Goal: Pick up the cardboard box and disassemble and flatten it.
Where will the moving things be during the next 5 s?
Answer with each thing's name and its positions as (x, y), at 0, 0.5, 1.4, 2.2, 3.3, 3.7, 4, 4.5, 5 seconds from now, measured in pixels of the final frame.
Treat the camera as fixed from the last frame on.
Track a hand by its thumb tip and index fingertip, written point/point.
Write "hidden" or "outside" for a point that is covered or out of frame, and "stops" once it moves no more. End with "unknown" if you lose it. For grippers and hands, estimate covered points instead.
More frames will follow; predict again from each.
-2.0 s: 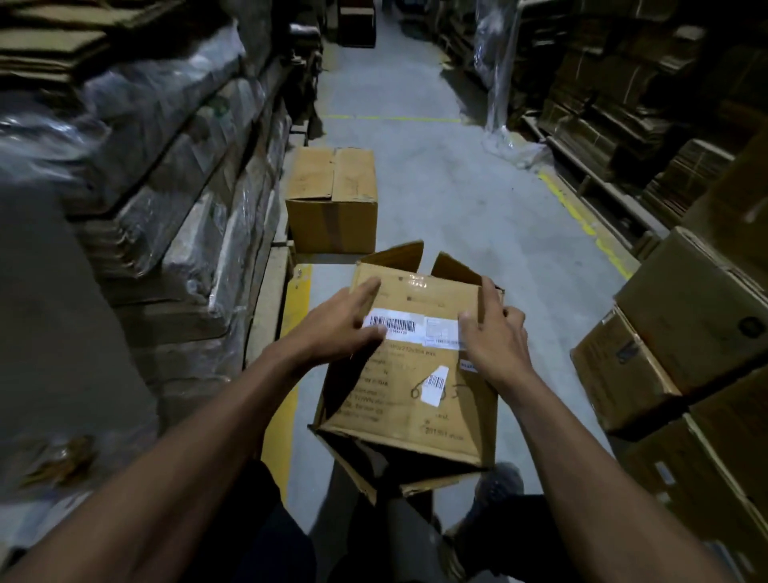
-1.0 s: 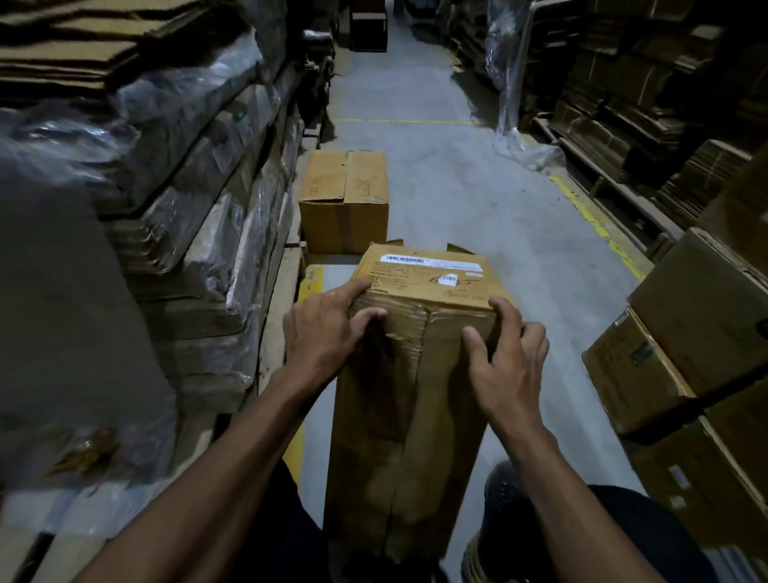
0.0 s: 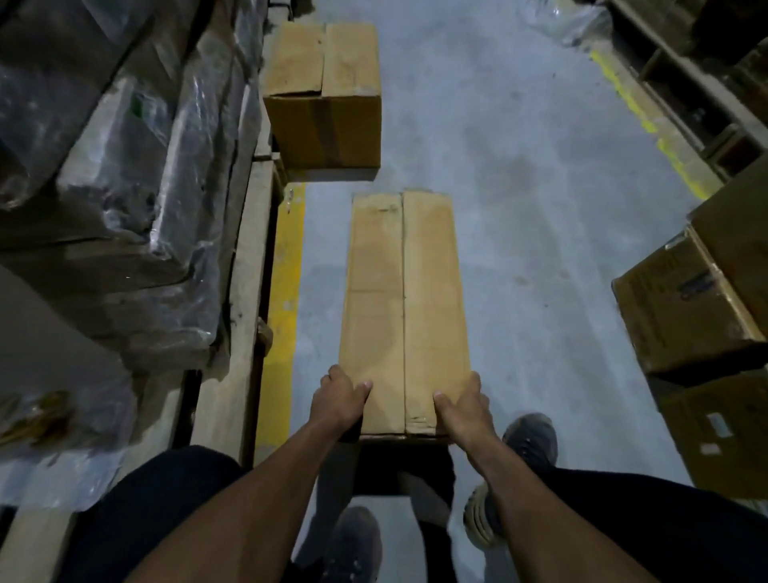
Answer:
long narrow boAt cardboard box: (404, 319) (405, 312) (385, 313) (397, 308) (402, 311) (401, 281) (401, 279) (402, 284) (395, 301)
left hand: (366, 379)/(337, 374) (409, 363)/(406, 335) (348, 362)/(331, 334) (343, 367)/(335, 376) (341, 364)/(332, 374) (378, 343)/(366, 312) (402, 341)/(380, 339) (401, 366)/(393, 354) (388, 431)/(388, 423)
right hand: (437, 390)/(474, 374) (446, 390)/(475, 369) (439, 388)/(470, 367) (392, 341)/(395, 314) (464, 349)/(468, 372) (464, 328)/(467, 343) (474, 321)/(465, 341) (450, 355)/(457, 348) (453, 382)/(462, 377)

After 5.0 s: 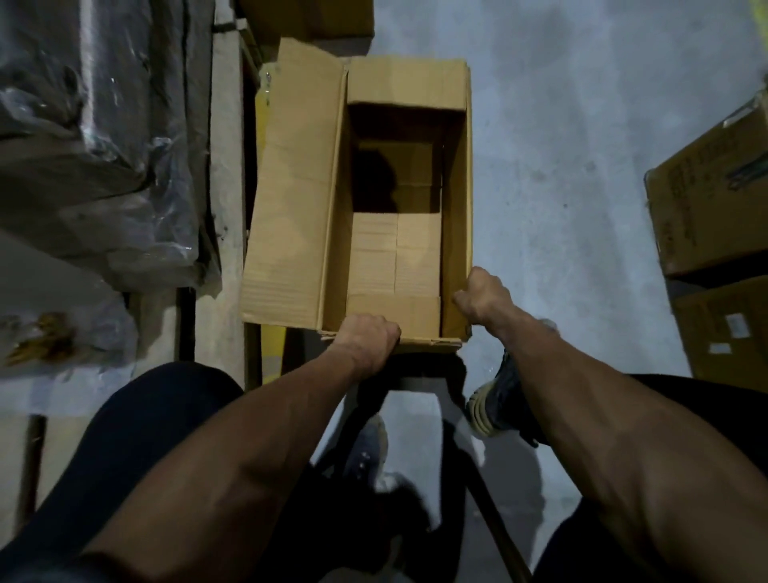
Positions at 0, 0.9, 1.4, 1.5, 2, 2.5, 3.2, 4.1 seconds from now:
long narrow boAt cardboard box: (394, 204) (382, 266) (385, 241) (387, 230) (388, 238) (383, 240) (388, 259) (411, 229)
left hand: (388, 341)/(389, 334) (380, 205)/(389, 217) (326, 114)/(363, 134) (328, 92)/(369, 103) (410, 125)/(398, 114) (403, 126)/(399, 103) (325, 283)/(314, 284) (321, 210)/(305, 196)
right hand: (457, 292)/(467, 286) (443, 238)/(462, 225) (443, 220)/(461, 194) (442, 220)/(461, 192) (444, 221)/(460, 192) (440, 220)/(458, 192) (446, 283)/(462, 269) (518, 237)/(518, 233)

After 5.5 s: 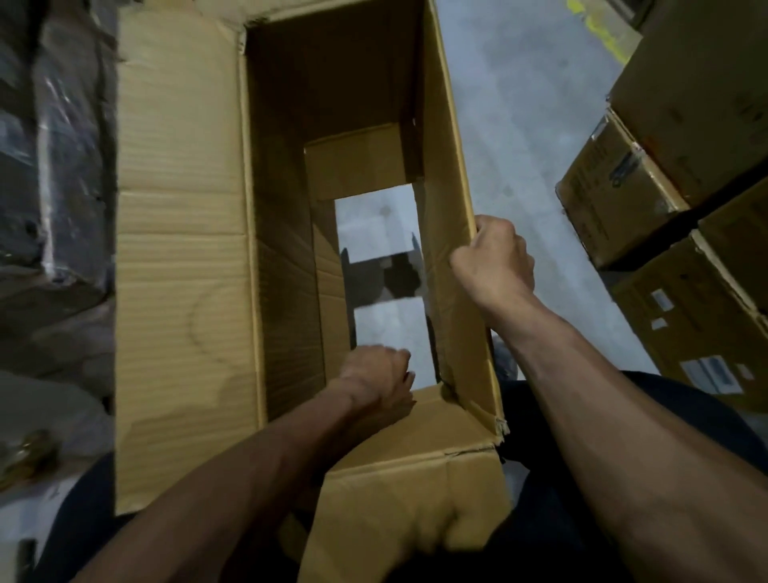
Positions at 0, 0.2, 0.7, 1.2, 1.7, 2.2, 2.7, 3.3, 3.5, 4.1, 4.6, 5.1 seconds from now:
long narrow boAt cardboard box: (360, 246) (381, 256) (380, 273) (381, 272) (388, 272) (336, 280) (404, 293) (458, 249) (440, 229) (285, 100) outside hidden
left hand: (415, 372)/(399, 365) (393, 305)/(377, 282) (292, 260)/(245, 232) (267, 265)/(264, 267) (310, 276)/(304, 269) (243, 258)/(235, 255) (326, 332)/(320, 277) (409, 378)/(380, 327) (381, 347)/(367, 329) (233, 85)/(237, 121) outside unknown
right hand: (459, 238)/(457, 232) (473, 244)/(468, 243) (476, 266)/(472, 261) (487, 255)/(490, 252) (468, 265)/(466, 255) (429, 298)/(418, 282) (468, 262)/(467, 252) (460, 261)/(465, 251) (417, 222)/(438, 212) (398, 264)/(421, 275) outside unknown

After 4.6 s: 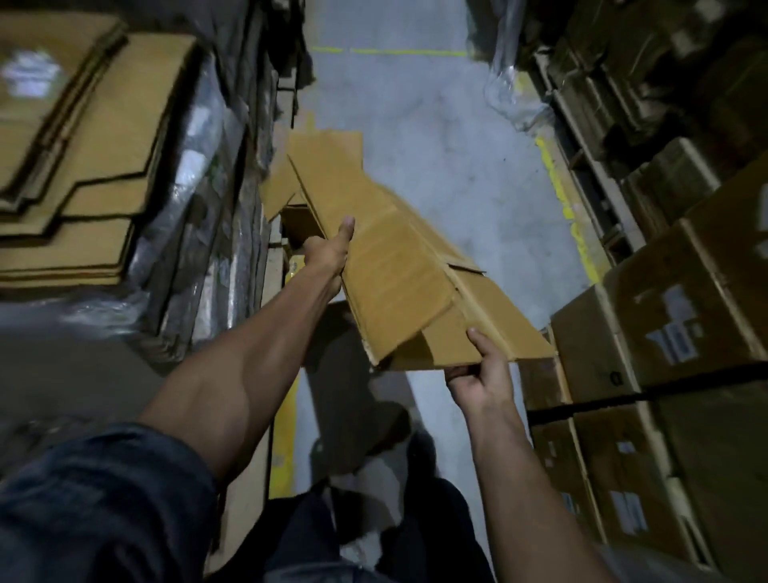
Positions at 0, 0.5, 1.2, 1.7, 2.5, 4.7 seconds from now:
long narrow boAt cardboard box: (402, 270) (498, 227) (467, 198) (386, 45) (7, 102) outside
left hand: (351, 212)/(333, 239) (419, 180)/(422, 189) (389, 211)/(382, 213) (301, 88)/(300, 78) (73, 210)/(105, 210) outside
right hand: (461, 330)/(462, 325) (506, 243)/(504, 238) (478, 221)/(486, 209) (423, 94)/(423, 84) (193, 152)/(200, 167) (88, 39)/(97, 49)

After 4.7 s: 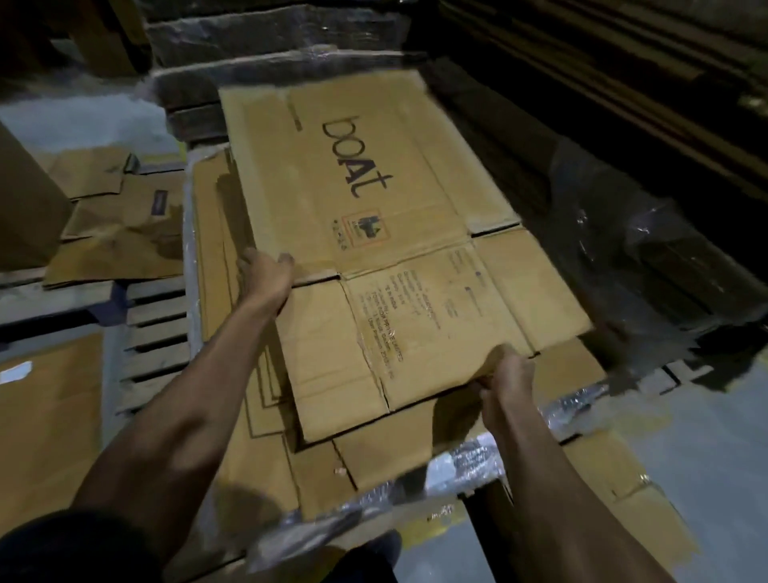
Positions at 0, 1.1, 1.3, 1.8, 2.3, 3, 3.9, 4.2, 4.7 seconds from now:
long narrow boAt cardboard box: (390, 246) (392, 229) (392, 227) (392, 227) hidden hidden hidden hidden hidden
taped cardboard box with handwriting: (606, 505) (606, 505) (606, 505) (606, 505) (606, 505) (603, 532) outside outside outside
left hand: (281, 254)/(247, 252) (386, 367)/(377, 305) (436, 361)/(430, 329) (648, 520)/(628, 493) (578, 511)/(558, 487) (554, 508)/(523, 484) outside outside outside
right hand: (491, 343)/(494, 340) (445, 335)/(448, 295) (486, 355)/(496, 328) (674, 571)/outside outside outside outside outside outside

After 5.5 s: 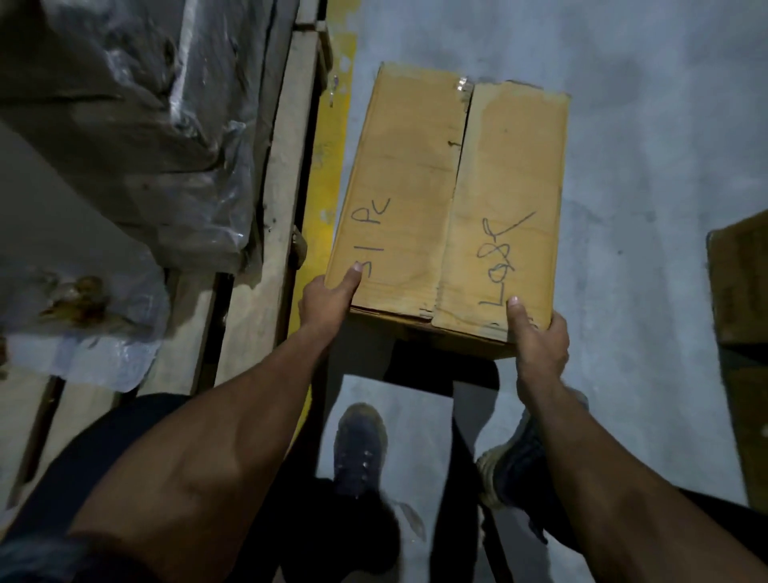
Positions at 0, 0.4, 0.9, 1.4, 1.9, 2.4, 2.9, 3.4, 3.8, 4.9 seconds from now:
taped cardboard box with handwriting: (450, 210) (454, 245) (445, 305) (452, 202) (457, 204) (461, 231) (491, 253) (492, 241) (480, 215) (447, 272)
left hand: (363, 259)/(345, 276) (359, 267)/(324, 289) (318, 99)/(275, 151) (327, 330)/(298, 174) (351, 243)/(310, 149) (343, 153)/(268, 49) (385, 247)/(354, 233) (385, 276)/(365, 273) (362, 206)/(325, 227) (466, 324)/(433, 294)
right hand: (514, 297)/(538, 306) (541, 323)/(557, 338) (662, 229)/(682, 218) (564, 262)/(619, 199) (548, 271)/(626, 211) (653, 175)/(759, 119) (652, 222)/(713, 221) (533, 327)/(587, 318) (554, 262)/(601, 277) (507, 336)/(570, 311)

